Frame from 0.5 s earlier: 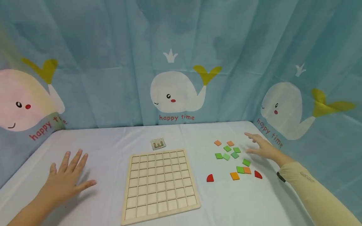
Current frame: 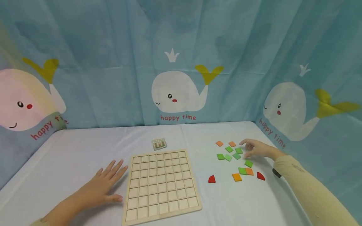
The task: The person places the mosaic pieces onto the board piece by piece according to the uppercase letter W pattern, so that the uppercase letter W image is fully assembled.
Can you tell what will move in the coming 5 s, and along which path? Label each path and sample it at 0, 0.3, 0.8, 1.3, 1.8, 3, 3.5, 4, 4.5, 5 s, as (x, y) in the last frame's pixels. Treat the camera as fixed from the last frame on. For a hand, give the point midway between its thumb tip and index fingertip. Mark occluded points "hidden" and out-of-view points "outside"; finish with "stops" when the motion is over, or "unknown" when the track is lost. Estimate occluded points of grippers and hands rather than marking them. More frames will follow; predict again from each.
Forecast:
green square tile: (239, 151) (239, 151) (239, 150) (240, 150) (240, 146) (211, 149) (200, 154) (192, 159) (184, 164) (179, 167)
left hand: (122, 183) (128, 186) stops
right hand: (239, 152) (238, 154) (238, 154) (240, 153) (238, 148) (208, 152) (198, 157) (189, 162) (182, 166) (176, 169)

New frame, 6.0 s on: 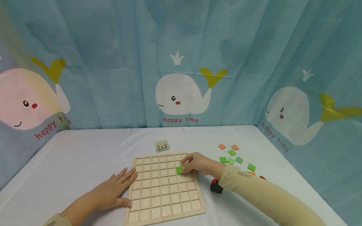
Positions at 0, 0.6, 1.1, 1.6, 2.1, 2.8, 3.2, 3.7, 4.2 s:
right hand: (177, 169) (202, 154) (220, 143) (228, 140) (233, 141) (234, 148) (234, 150) stops

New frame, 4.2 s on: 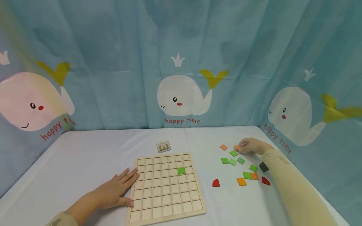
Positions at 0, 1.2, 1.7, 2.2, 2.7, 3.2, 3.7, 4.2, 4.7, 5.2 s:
orange square tile: (238, 148) (228, 149) (216, 152) (206, 156) (195, 163) (187, 173) (184, 175) (182, 178) stops
right hand: (236, 151) (226, 153) (214, 156) (205, 160) (193, 168) (185, 177) (181, 179) (180, 181) (180, 180) (192, 167)

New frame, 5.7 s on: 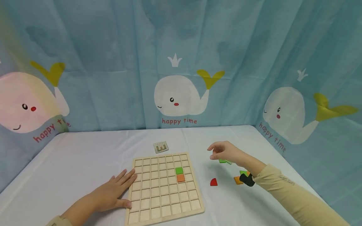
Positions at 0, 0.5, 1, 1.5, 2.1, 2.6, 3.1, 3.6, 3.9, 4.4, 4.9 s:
green square tile: (222, 161) (222, 161) (222, 161) (222, 161) (222, 160) (220, 155) (212, 156) (201, 164) (195, 173) (188, 183) (185, 186)
right hand: (206, 155) (217, 153) (220, 159) (220, 162) (221, 163) (219, 158) (210, 158) (199, 167) (194, 175) (186, 186) (183, 189)

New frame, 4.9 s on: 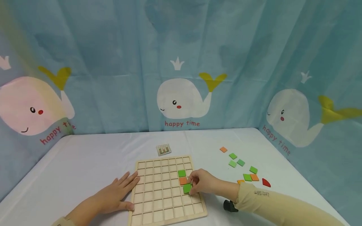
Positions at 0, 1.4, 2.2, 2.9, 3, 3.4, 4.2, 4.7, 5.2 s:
red quarter-circle tile: (217, 186) (217, 186) (217, 186) (217, 184) (216, 185) (209, 182) (194, 190) (192, 192) (190, 197)
right hand: (185, 192) (209, 184) (211, 190) (214, 189) (214, 188) (204, 187) (188, 195) (186, 196) (185, 201)

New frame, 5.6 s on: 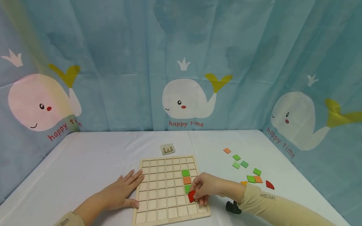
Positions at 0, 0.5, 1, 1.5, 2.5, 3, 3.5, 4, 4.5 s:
right hand: (188, 199) (187, 198) (202, 182) (221, 161) (234, 156) (235, 159) stops

